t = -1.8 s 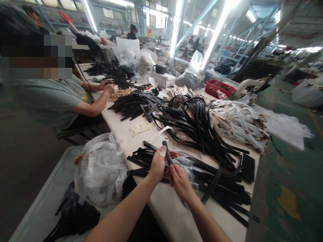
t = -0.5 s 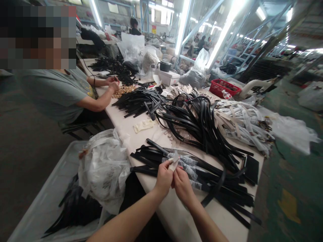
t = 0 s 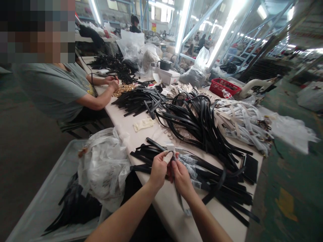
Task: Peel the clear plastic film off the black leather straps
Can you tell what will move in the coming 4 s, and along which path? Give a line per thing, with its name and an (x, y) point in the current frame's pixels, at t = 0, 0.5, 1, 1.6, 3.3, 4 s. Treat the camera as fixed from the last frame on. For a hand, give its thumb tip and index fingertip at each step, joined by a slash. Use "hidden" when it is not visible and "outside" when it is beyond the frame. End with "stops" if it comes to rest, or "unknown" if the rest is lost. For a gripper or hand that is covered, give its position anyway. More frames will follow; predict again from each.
black leather strap: (186, 208) (183, 208) (182, 194) (187, 210) (185, 162) hidden
left hand: (172, 153)/(176, 152) (169, 152)/(172, 153) (169, 154)/(171, 157) (173, 158)/(174, 161) (157, 139)/(154, 131) (189, 165)/(191, 153)
right hand: (173, 162)/(170, 168) (170, 165)/(167, 170) (171, 166)/(168, 173) (172, 163)/(170, 171) (218, 182)/(215, 182) (236, 187)/(233, 186)

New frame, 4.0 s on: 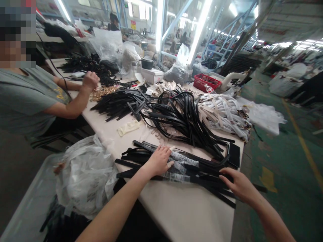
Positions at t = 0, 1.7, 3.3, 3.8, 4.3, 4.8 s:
bundle of black straps in clear sleeves: (181, 169) outside hidden hidden hidden hidden
bunch of clear plastic sleeves: hidden hidden (104, 158) (107, 137) (134, 120) (138, 115)
left hand: (176, 164)/(177, 152) outside (96, 164)/(101, 158) (104, 136)/(104, 134) (136, 107)/(136, 99) (106, 157)/(105, 150)

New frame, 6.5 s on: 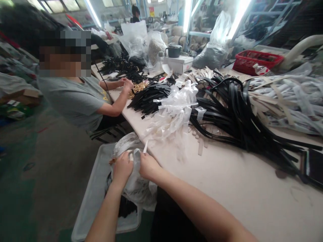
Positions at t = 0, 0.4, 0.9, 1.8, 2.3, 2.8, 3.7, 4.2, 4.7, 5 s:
black leather strap: hidden hidden hidden (245, 166) (257, 181) (262, 190) (262, 195) (261, 199) (261, 196) (257, 196)
clear plastic sleeve: hidden hidden hidden (202, 153) (206, 157) (210, 158) (211, 163) (212, 163) (203, 158) (204, 157)
left hand: (130, 157)/(133, 152) (175, 155)/(174, 153) (186, 156)/(187, 148) (202, 162)/(202, 161) (215, 174)/(214, 174) (221, 174)/(221, 175) (222, 178)/(224, 179) (221, 176)/(223, 179) (209, 167)/(208, 169) (216, 181)/(217, 187)
right hand: (143, 166)/(140, 158) (215, 150)/(213, 149) (256, 149)/(254, 145) (224, 175)/(218, 177) (220, 176)/(218, 177) (219, 184)/(212, 189) (221, 183)/(214, 192) (220, 181)/(213, 190) (219, 193)/(218, 198) (222, 191)/(218, 199)

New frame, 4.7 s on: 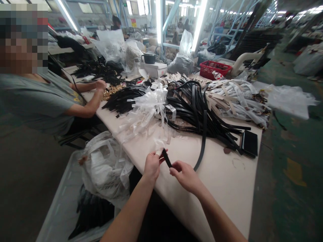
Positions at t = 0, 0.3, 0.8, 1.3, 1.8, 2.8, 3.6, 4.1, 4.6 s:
black leather strap: (198, 163) (195, 163) (195, 173) (186, 193) (176, 185) (173, 181) (175, 180) (177, 182) (173, 187)
clear plastic sleeve: (161, 143) (158, 139) (151, 145) (153, 148) (153, 150) (158, 151) (162, 154) (165, 158) (164, 185)
left hand: (164, 148)/(166, 152) (168, 157)/(170, 163) (165, 161)/(168, 166) (169, 170)/(172, 178) (169, 173)/(171, 188) (167, 166)/(175, 171) (168, 156)/(172, 158) (176, 174)/(179, 176) (154, 139)/(159, 140)
right hand: (170, 167)/(171, 172) (171, 164)/(170, 172) (171, 174)/(171, 181) (175, 183)/(174, 193) (175, 181)/(175, 194) (172, 181)/(171, 192) (175, 181)/(173, 190) (179, 163)/(177, 166) (166, 171)/(165, 173)

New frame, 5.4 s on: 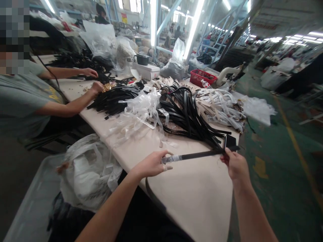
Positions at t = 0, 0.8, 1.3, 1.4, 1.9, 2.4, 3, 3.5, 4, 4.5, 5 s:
black leather strap: hidden (189, 111) (203, 178) (221, 203) (200, 186) (208, 194) (209, 210) (203, 215) (204, 191) (199, 196) (187, 200)
clear plastic sleeve: hidden hidden hidden hidden (168, 146) (165, 147) (164, 145) (167, 143) (163, 149) (162, 150) (168, 156)
right hand: (226, 148)/(223, 152) (191, 134)/(187, 133) (244, 158)/(236, 158) (197, 152)/(198, 155) (177, 149)/(177, 151) (180, 161)/(178, 165) (179, 167)/(177, 171) (180, 164)/(178, 168) (179, 178)/(176, 187) (181, 182)/(179, 192) (179, 187)/(177, 197)

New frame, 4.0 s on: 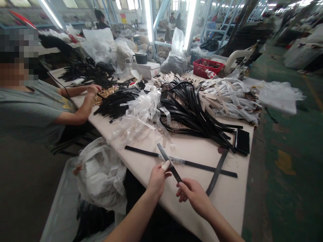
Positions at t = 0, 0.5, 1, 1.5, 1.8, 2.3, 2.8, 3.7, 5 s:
black leather strap: (206, 196) (200, 201) (187, 204) (175, 191) (179, 190) (177, 191) (178, 191) (181, 193) (175, 205)
clear plastic sleeve: (161, 151) (160, 152) (167, 158) (157, 161) (167, 160) (167, 162) (168, 164) (169, 160) (169, 194)
left hand: (171, 165)/(173, 168) (175, 172)/(176, 177) (172, 169)/(177, 174) (167, 167)/(169, 169) (177, 177)/(182, 183) (175, 177)/(179, 181) (172, 169)/(176, 172) (175, 176)/(180, 181) (157, 162)/(163, 166)
right hand: (178, 182)/(176, 190) (181, 186)/(179, 195) (178, 190)/(178, 200) (178, 197)/(178, 209) (178, 192)/(178, 207) (177, 194)/(176, 207) (178, 192)/(177, 204) (186, 179)/(181, 179) (163, 173)/(163, 176)

